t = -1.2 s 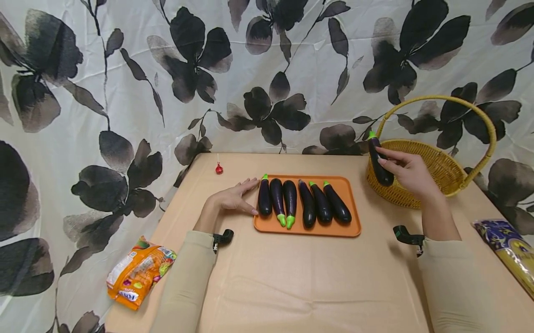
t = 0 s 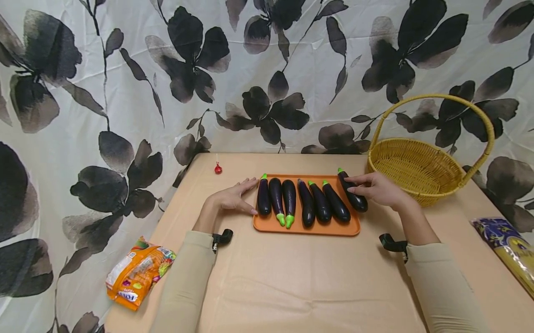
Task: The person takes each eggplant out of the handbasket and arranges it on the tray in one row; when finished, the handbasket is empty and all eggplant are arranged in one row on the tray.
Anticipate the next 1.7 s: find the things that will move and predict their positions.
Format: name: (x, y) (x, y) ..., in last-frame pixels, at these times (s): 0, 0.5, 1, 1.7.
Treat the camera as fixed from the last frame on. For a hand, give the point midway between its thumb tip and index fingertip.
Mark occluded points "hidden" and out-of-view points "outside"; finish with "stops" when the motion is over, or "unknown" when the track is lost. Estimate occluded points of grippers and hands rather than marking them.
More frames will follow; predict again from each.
dark purple eggplant with green stem: (353, 192) (351, 199) (349, 201) (348, 204)
right hand: (347, 186) (344, 194) (342, 195) (339, 199)

